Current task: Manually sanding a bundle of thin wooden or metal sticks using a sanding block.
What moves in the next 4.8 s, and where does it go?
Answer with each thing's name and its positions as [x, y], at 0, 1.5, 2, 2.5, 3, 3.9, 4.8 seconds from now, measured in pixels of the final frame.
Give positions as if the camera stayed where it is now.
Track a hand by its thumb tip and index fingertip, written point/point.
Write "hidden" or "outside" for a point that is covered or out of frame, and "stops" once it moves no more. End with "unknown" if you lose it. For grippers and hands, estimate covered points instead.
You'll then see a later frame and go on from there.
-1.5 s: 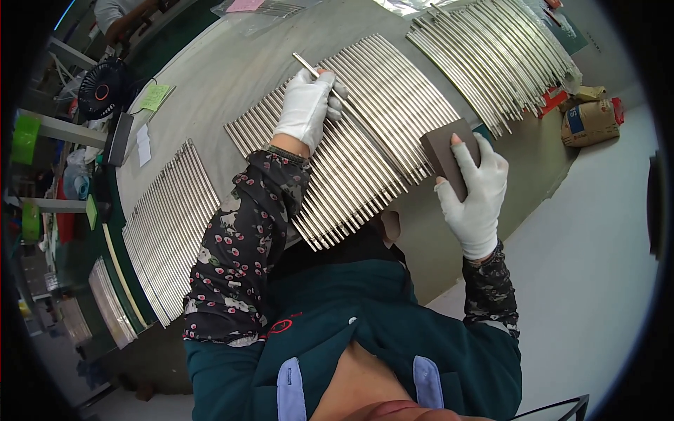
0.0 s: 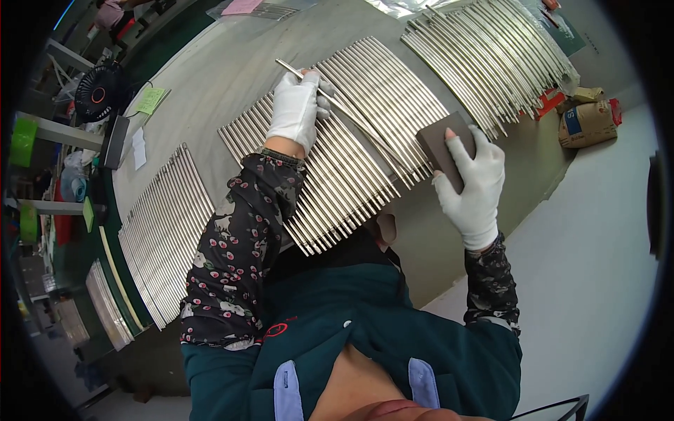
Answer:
dark brown sanding block: [447, 151] [426, 162] [419, 173] [458, 162] [442, 149] [376, 165] [289, 176]
thin metal rod: [347, 112] [348, 112] [347, 113] [347, 114] [348, 114] [229, 139] [204, 172]
left hand: [313, 70]/[312, 72] [317, 70]/[316, 73] [316, 70]/[315, 73] [318, 70]/[315, 75] [310, 67]/[308, 74] [239, 130]/[246, 131] [211, 164]/[217, 164]
right hand: [430, 184]/[436, 140] [418, 199]/[417, 154] [422, 203]/[423, 156] [452, 190]/[463, 146] [421, 181]/[451, 130] [371, 201]/[376, 145] [301, 206]/[279, 168]

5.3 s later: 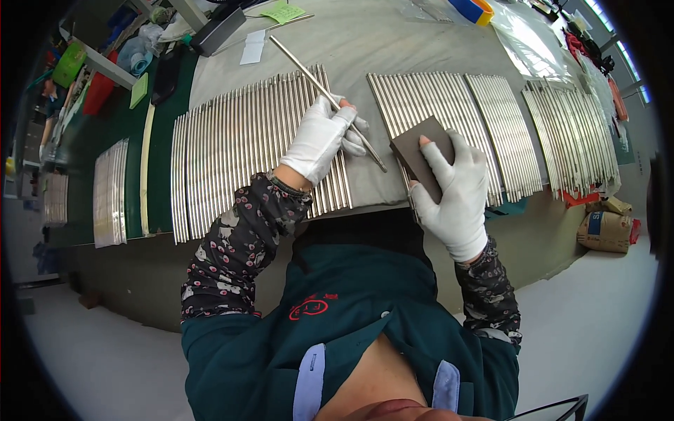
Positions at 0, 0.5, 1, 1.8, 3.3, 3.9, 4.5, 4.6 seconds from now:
dark brown sanding block: [423, 156] [414, 152] [424, 145] [419, 150] [412, 147] [409, 142] [406, 147] [393, 158]
thin metal rod: [331, 101] [331, 100] [330, 99] [332, 98] [355, 103] stops
left hand: [351, 104]/[348, 107] [351, 106]/[348, 108] [351, 107]/[345, 108] [352, 103]/[348, 103] [372, 110]/[364, 105] stops
right hand: [417, 185]/[426, 141] [408, 182]/[413, 139] [411, 181]/[416, 139] [410, 187]/[412, 144] [406, 178]/[414, 135] [405, 167]/[412, 126] [426, 155]/[438, 116] [422, 159]/[432, 119]

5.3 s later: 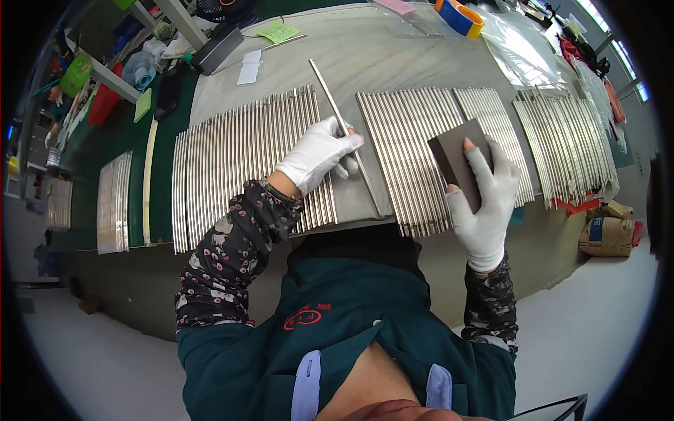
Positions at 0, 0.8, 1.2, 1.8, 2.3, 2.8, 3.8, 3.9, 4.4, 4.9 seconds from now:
dark brown sanding block: [460, 163] [513, 204] [464, 215] [460, 212] [459, 211] [454, 240] [444, 228] [454, 227] [439, 199] [410, 190]
thin metal rod: hidden hidden hidden hidden [404, 174] [403, 180] [399, 163] [397, 165] [332, 155] [334, 157]
left hand: [363, 138]/[354, 136] [395, 237]/[417, 186] [368, 113]/[370, 92] [377, 107]/[376, 100] [388, 109]/[383, 106] [385, 119]/[378, 113] [380, 99]/[386, 105] [366, 93]/[373, 97] [295, 90]/[299, 95] [302, 94]/[303, 97]
right hand: [452, 192]/[467, 146] [496, 226]/[523, 188] [439, 256]/[470, 196] [439, 251]/[465, 195] [436, 246]/[466, 196] [430, 284]/[466, 228] [428, 260]/[454, 219] [434, 257]/[465, 215] [422, 230]/[447, 183] [403, 226]/[415, 169]

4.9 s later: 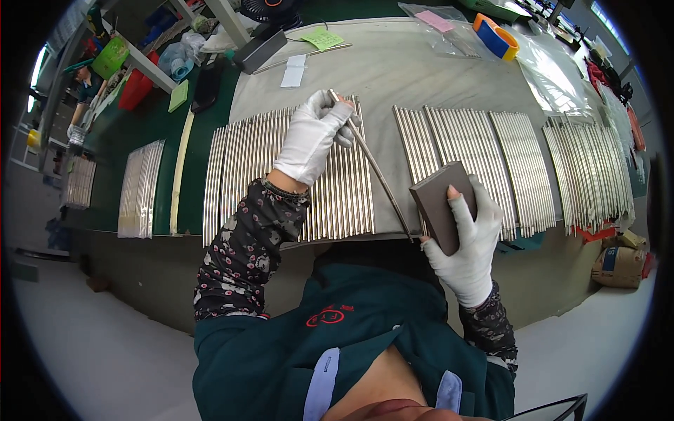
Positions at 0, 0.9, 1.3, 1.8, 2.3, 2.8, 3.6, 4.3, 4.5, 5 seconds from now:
dark brown sanding block: [443, 204] [509, 205] [519, 223] [513, 220] [511, 219] [479, 206] [486, 183] [484, 193] [488, 199] [539, 238]
thin metal rod: [374, 165] [385, 170] [435, 174] [434, 181] [436, 181] [434, 182] [435, 182] [437, 182] [438, 182] hidden
left hand: [348, 101]/[348, 104] [365, 87]/[364, 97] [431, 95]/[424, 102] [427, 111]/[422, 117] [424, 113]/[425, 115] [423, 115]/[425, 116] unknown
right hand: [431, 238]/[453, 185] [481, 234]/[520, 189] [494, 250]/[534, 207] [491, 246]/[526, 205] [489, 246]/[524, 204] [462, 236]/[489, 191] [463, 208]/[481, 169] [460, 223]/[479, 181] [470, 228]/[487, 187] [518, 257]/[548, 223]

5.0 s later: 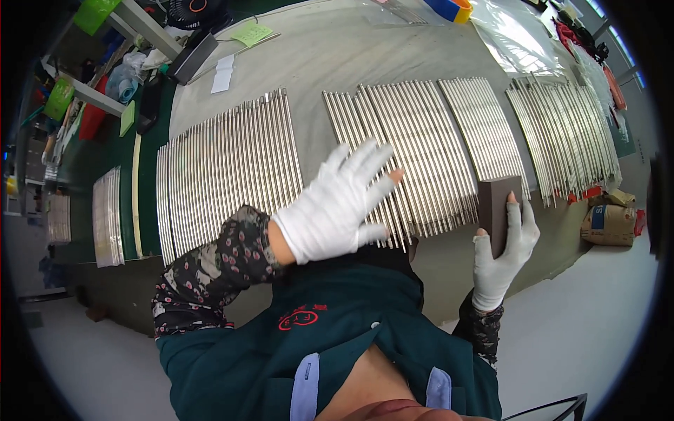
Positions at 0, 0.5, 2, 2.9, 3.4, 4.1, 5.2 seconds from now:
dark brown sanding block: [499, 214] [508, 214] [504, 214] [502, 214] [475, 197] [461, 207] [457, 192]
left hand: [380, 223]/[395, 165] [379, 283]/[413, 247] [384, 274]/[409, 257] [394, 276]/[435, 240] [386, 170]/[403, 127] [384, 106]/[375, 80] [397, 80]/[392, 77]
right hand: [477, 234]/[509, 197] [486, 232]/[520, 199] [484, 235]/[516, 199] [482, 237]/[515, 200] [461, 224]/[485, 179] [444, 245]/[469, 192] [434, 225]/[464, 178]

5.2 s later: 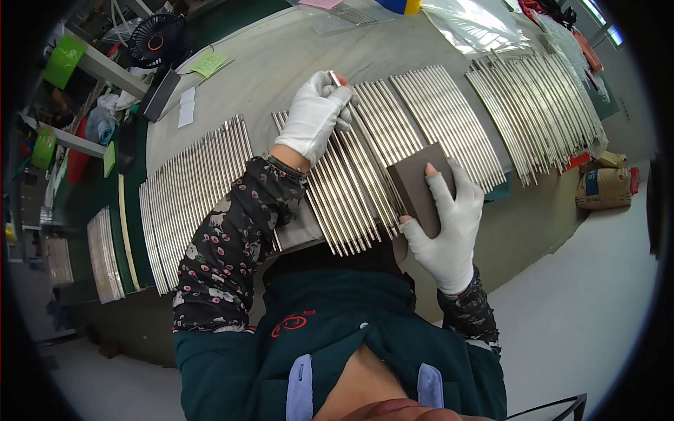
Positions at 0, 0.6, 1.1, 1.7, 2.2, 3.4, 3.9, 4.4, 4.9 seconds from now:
dark brown sanding block: [421, 187] [394, 180] [389, 182] [478, 177] [515, 181] [471, 111] [499, 121] [493, 120] [493, 120]
left hand: [348, 86]/[345, 83] [352, 84]/[349, 79] [342, 88]/[338, 84] [348, 102]/[325, 87] [385, 248]/[410, 195] [358, 258]/[391, 200] [395, 175]/[411, 130] [412, 163]/[423, 121] [404, 166]/[420, 121]
right hand: [404, 223]/[425, 172] [399, 200]/[408, 157] [398, 200]/[406, 156] [460, 199]/[487, 158] [498, 197]/[527, 165] [489, 120]/[475, 109] [521, 128]/[497, 111] [513, 127]/[492, 112] [515, 125]/[493, 110]

